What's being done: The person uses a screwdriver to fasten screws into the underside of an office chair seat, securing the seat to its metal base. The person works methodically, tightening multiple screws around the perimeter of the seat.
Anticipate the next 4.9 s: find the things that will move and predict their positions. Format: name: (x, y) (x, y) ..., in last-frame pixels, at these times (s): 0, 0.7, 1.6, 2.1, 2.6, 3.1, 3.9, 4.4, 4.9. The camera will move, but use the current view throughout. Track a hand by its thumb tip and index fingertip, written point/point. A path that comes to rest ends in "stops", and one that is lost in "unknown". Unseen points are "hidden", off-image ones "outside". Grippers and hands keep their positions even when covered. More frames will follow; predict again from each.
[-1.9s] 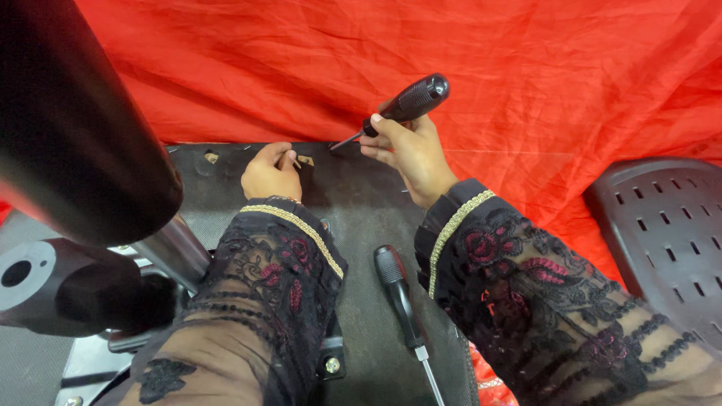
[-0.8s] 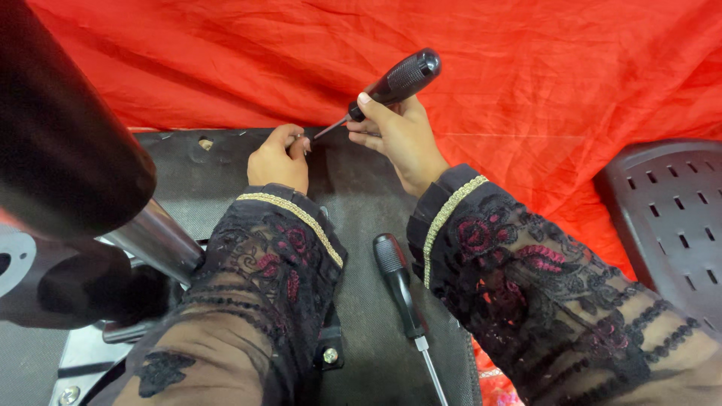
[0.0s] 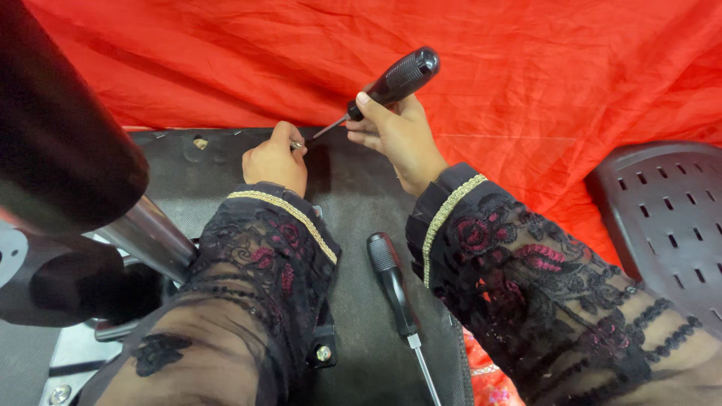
black-handled Phillips screwdriver: (379, 92) (383, 92) (378, 87) (367, 81) (357, 75) (346, 65) (322, 59) (304, 61) (310, 61)
right hand: (364, 96)/(366, 96) (368, 93)/(371, 95) (364, 88)/(368, 89) (351, 82)/(356, 79) (342, 81)/(346, 76) (328, 74)/(336, 67) (305, 88)/(307, 59) (287, 89)/(293, 64) (282, 82)/(291, 77)

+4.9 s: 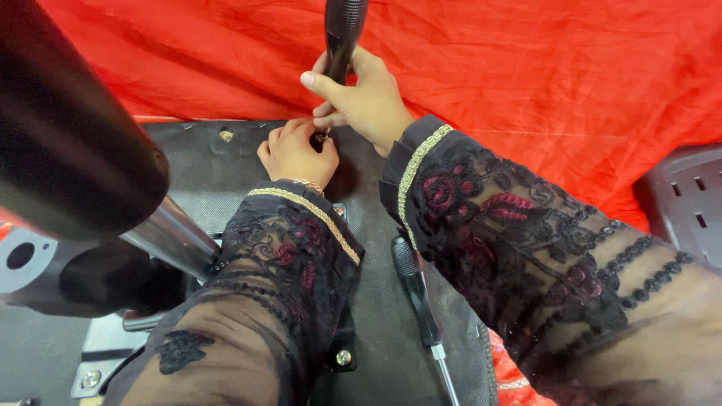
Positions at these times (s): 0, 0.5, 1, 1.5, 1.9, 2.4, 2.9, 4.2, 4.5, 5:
black-handled Phillips screwdriver: (337, 56) (340, 53) (334, 53) (347, 54) (343, 55) (354, 55) (348, 52) (349, 50) (336, 48) (342, 49)
right hand: (309, 78)/(318, 73) (318, 76)/(323, 68) (314, 74)/(329, 43) (327, 76)/(328, 56) (315, 77)/(331, 50) (339, 79)/(339, 58) (332, 60)/(333, 49) (329, 69)/(330, 58) (309, 71)/(320, 60) (318, 80)/(324, 57)

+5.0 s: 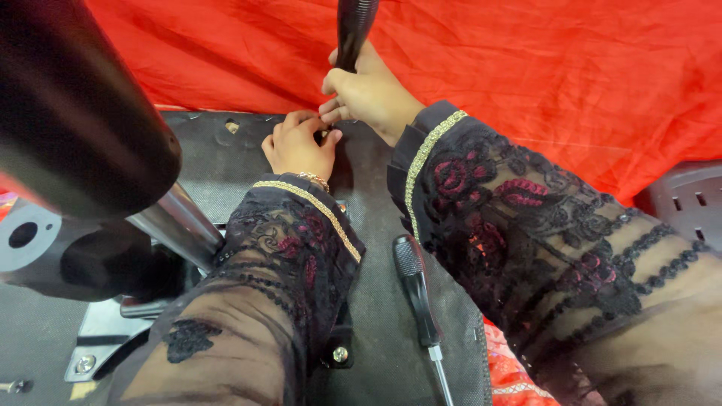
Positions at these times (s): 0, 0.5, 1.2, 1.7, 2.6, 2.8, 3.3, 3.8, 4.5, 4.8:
black-handled Phillips screwdriver: (349, 50) (346, 51) (324, 52) (312, 51) (358, 48) (348, 47) (382, 54) (371, 49) (381, 53) (383, 55)
right hand: (324, 80)/(330, 57) (330, 83)/(329, 66) (309, 82)/(318, 82) (316, 89)/(317, 79) (338, 88)/(335, 87) (336, 92)/(336, 84) (345, 90)/(361, 87) (348, 94)/(345, 90) (345, 97)/(352, 91) (352, 95)/(349, 95)

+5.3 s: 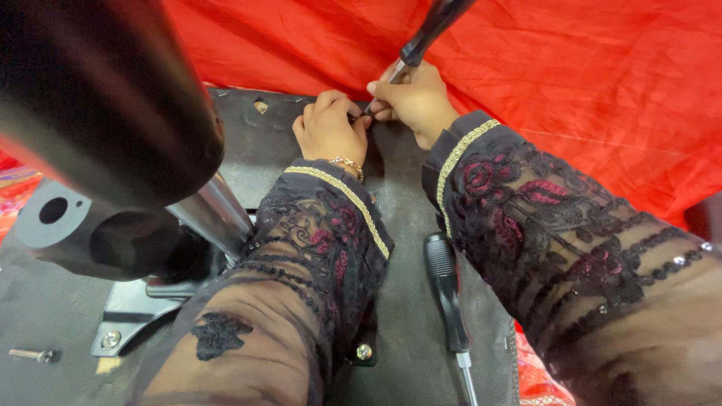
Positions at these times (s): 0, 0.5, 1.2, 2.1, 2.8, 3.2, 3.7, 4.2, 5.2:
black-handled Phillips screwdriver: (417, 45) (411, 44) (408, 44) (413, 40) (418, 50) (413, 44) (428, 54) (458, 84) (532, 175)
left hand: (367, 121)/(359, 117) (361, 122)/(354, 116) (361, 120)/(355, 117) (363, 120)/(364, 112) (367, 124)/(358, 121) (364, 122)/(358, 120) (366, 127)/(362, 121) (329, 172)/(328, 164) (127, 333)/(138, 300)
right hand: (371, 83)/(382, 80) (376, 83)/(377, 84) (374, 83)/(373, 85) (380, 74)/(376, 78) (373, 83)/(382, 80) (380, 81)/(378, 82) (386, 82)/(398, 90) (395, 113)/(402, 120) (422, 236)/(429, 225)

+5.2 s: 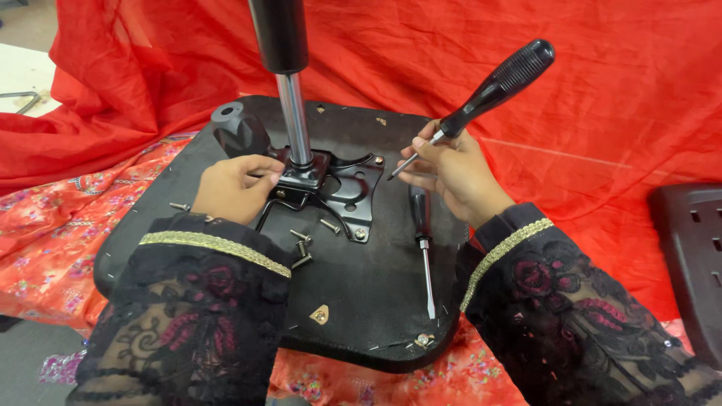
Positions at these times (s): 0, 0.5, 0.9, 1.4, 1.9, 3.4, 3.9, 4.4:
black-handled Phillips screwdriver: (468, 113) (409, 119) (372, 127) (368, 135) (353, 126) (350, 50) (382, 57) (400, 64)
silver screw: hidden hidden hidden hidden hidden (292, 99) (329, 86) (355, 82)
left hand: (274, 176)/(278, 165) (189, 221)/(195, 193) (209, 222)/(212, 202) (309, 247)/(320, 222) (334, 234)/(333, 222) (293, 101)/(297, 99) (330, 91)/(331, 84) (356, 87)/(355, 83)
right hand: (416, 140)/(421, 138) (362, 152)/(376, 129) (328, 154)/(337, 141) (323, 160)/(340, 142) (312, 155)/(326, 135) (317, 56)/(321, 61) (356, 60)/(365, 63) (376, 66)/(384, 69)

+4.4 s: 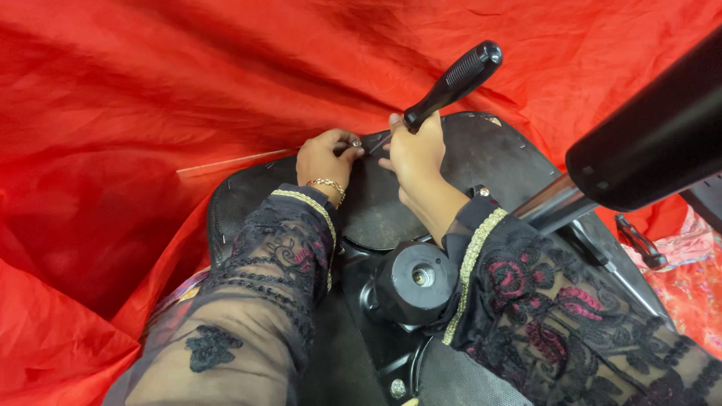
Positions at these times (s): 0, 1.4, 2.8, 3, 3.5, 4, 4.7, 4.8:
black-handled Phillips screwdriver: (431, 104) (427, 98) (367, 60) (361, 62) (386, 68) (378, 68) (388, 67) (390, 68)
left hand: (360, 149)/(355, 143) (363, 157)/(357, 149) (364, 157)/(360, 149) (372, 162)/(356, 149) (364, 156)/(357, 148) (368, 156)/(357, 145) (362, 151)/(356, 143) (363, 149)/(359, 139)
right hand: (394, 118)/(405, 117) (389, 113)/(404, 107) (356, 111)/(357, 101) (356, 112)/(359, 101) (361, 118)/(360, 110) (357, 118)/(365, 115) (366, 123)/(364, 124) (368, 124)/(364, 125)

